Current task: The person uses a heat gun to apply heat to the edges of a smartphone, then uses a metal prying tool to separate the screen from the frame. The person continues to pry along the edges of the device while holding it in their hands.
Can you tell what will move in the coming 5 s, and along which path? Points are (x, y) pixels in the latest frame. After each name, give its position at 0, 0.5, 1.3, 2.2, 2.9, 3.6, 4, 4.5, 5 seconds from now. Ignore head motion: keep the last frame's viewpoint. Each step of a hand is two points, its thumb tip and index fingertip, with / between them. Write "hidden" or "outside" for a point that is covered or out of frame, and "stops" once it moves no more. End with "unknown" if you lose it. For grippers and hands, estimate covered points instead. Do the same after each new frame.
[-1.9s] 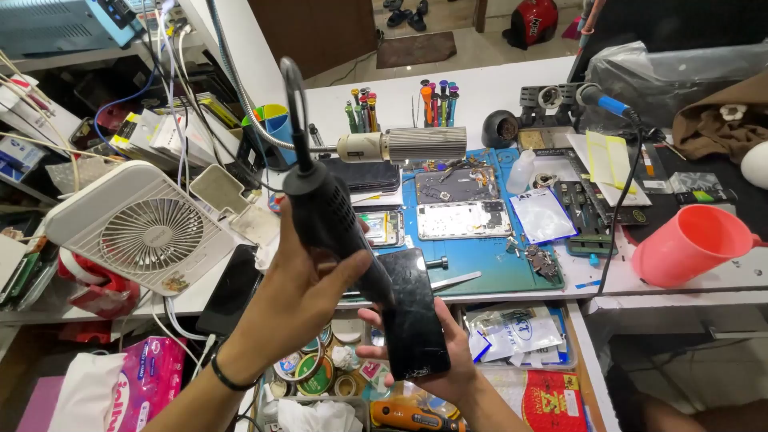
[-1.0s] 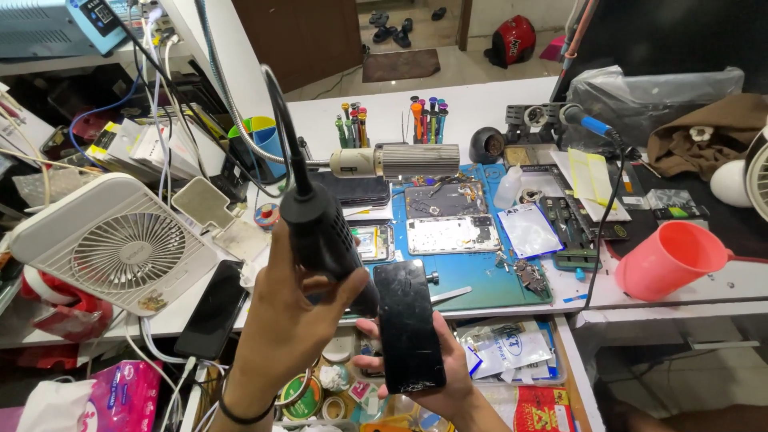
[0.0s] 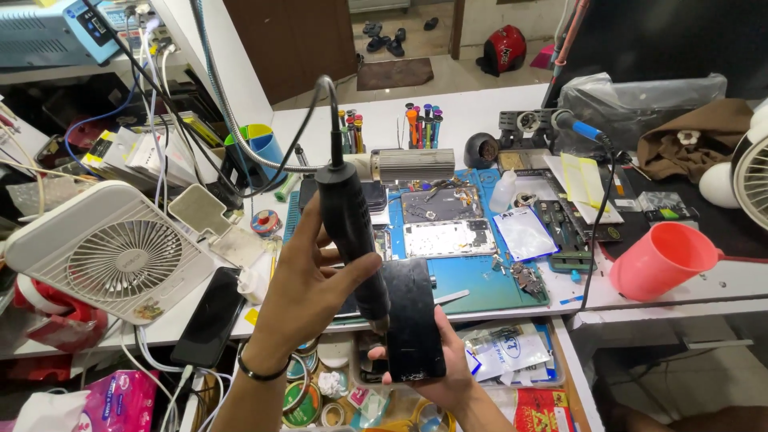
black heat gun: (354, 238) (352, 220) (356, 246) (353, 249) (354, 252) (328, 219) (333, 231) (349, 257) (358, 269)
left hand: (378, 259)/(345, 184) (381, 244)/(345, 185) (379, 272)/(358, 217) (379, 273)/(353, 226) (378, 273)/(353, 224) (358, 242)/(324, 188) (365, 257)/(328, 196) (375, 286)/(352, 229) (383, 294)/(366, 236)

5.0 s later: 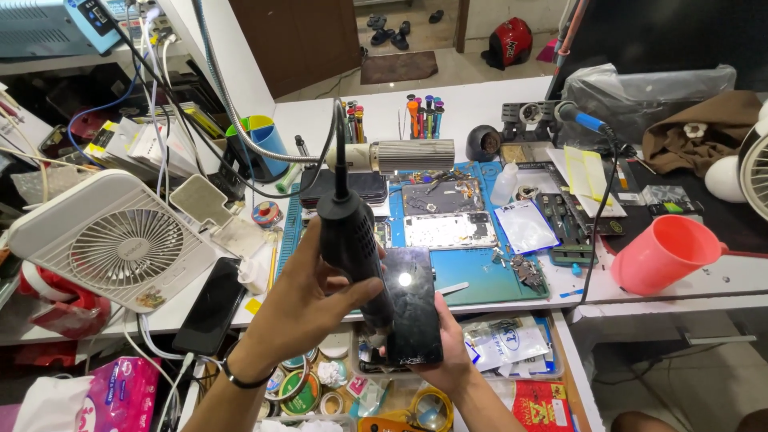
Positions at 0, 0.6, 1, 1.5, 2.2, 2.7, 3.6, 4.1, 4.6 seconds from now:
black heat gun: (355, 258) (347, 242) (355, 254) (354, 249) (353, 251) (339, 231) (357, 263) (329, 216) (319, 216)
left hand: (380, 282)/(364, 225) (374, 270)/(352, 214) (379, 280)/(364, 227) (376, 274)/(360, 219) (377, 275)/(359, 220) (368, 258)/(339, 206) (379, 291)/(367, 237) (358, 240)/(328, 184) (350, 238)/(319, 186)
right hand: (435, 292)/(386, 292) (434, 293)/(383, 301) (432, 294)/(382, 295) (431, 294)/(382, 304) (430, 295)/(380, 301) (425, 295)/(378, 311) stops

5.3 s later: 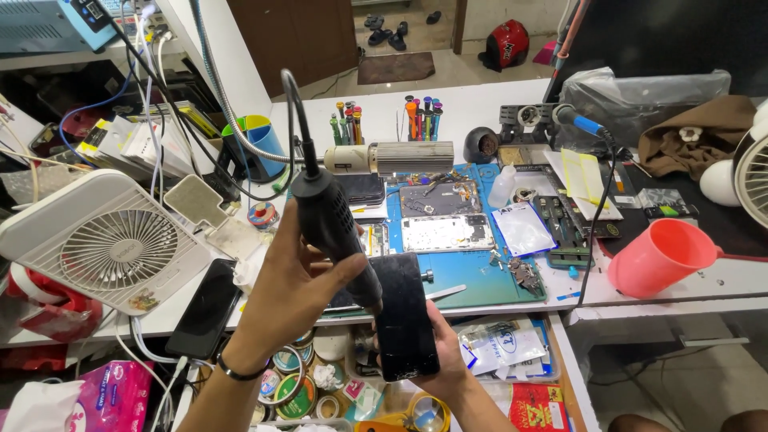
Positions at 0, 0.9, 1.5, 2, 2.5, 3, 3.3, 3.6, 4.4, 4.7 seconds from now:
black heat gun: (335, 234) (353, 258) (386, 273) (381, 272) (360, 278) (336, 240) (351, 255) (349, 254) (322, 219) (316, 218)
left hand: (364, 261)/(335, 209) (377, 284)/(358, 230) (411, 300)/(392, 237) (402, 301)/(380, 236) (381, 306)/(363, 249) (365, 267)/(337, 214) (375, 279)/(353, 226) (371, 278)/(351, 224) (351, 241)/(319, 187) (348, 240)/(314, 189)
right hand: (426, 298)/(375, 312) (425, 300)/(388, 293) (426, 294)/(382, 289) (427, 298)/(380, 297) (426, 299)/(380, 305) (424, 298)/(383, 308) (423, 300)/(385, 304) (424, 300)/(384, 305) (424, 300)/(373, 306) (422, 300)/(373, 303)

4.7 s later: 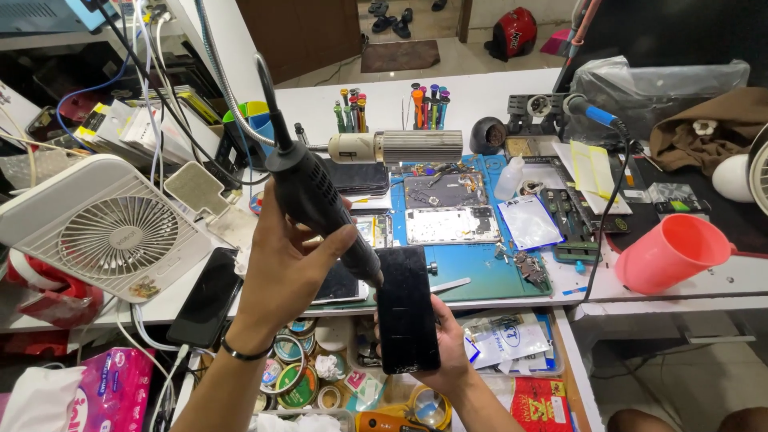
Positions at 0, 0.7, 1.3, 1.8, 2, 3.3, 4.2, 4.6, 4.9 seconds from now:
black heat gun: (320, 209) (313, 200) (341, 233) (355, 253) (353, 249) (326, 208) (321, 205) (343, 239) (345, 259)
left hand: (353, 231)/(318, 179) (348, 225)/(310, 170) (371, 261)/(342, 212) (380, 280)/(351, 223) (377, 275)/(336, 209) (356, 228)/(325, 173) (352, 226)/(319, 175) (372, 265)/(342, 214) (374, 285)/(346, 231)

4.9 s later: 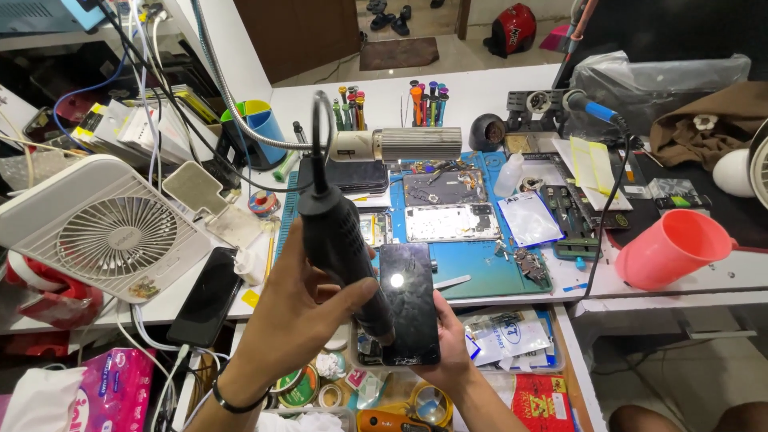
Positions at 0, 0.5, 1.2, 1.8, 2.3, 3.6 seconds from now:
black heat gun: (344, 258) (355, 265) (340, 229) (320, 187) (343, 234) (152, 227)
black smartphone with cracked screen: (408, 304) (408, 303) (406, 307) (405, 309) (408, 305) (424, 313)
left hand: (374, 284)/(344, 230) (381, 289)/(358, 241) (370, 254)/(342, 204) (352, 206)/(316, 154) (372, 259)/(346, 206) (130, 228)/(17, 202)

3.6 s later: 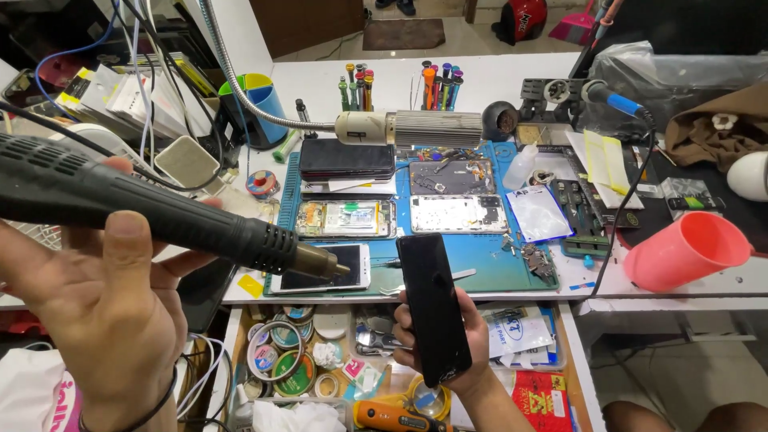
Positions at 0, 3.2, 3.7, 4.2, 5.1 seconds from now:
black smartphone with cracked screen: (433, 308) (504, 273) (500, 269) (513, 269) (496, 276)
left hand: (125, 211)/outside outside (424, 288)/(417, 293) (428, 284)/(418, 278) (402, 340)/(401, 341)
right hand: (454, 289)/(400, 295) (529, 269)/(477, 253) (527, 265)/(475, 245) (541, 264)/(490, 241) (498, 296)/(469, 252)

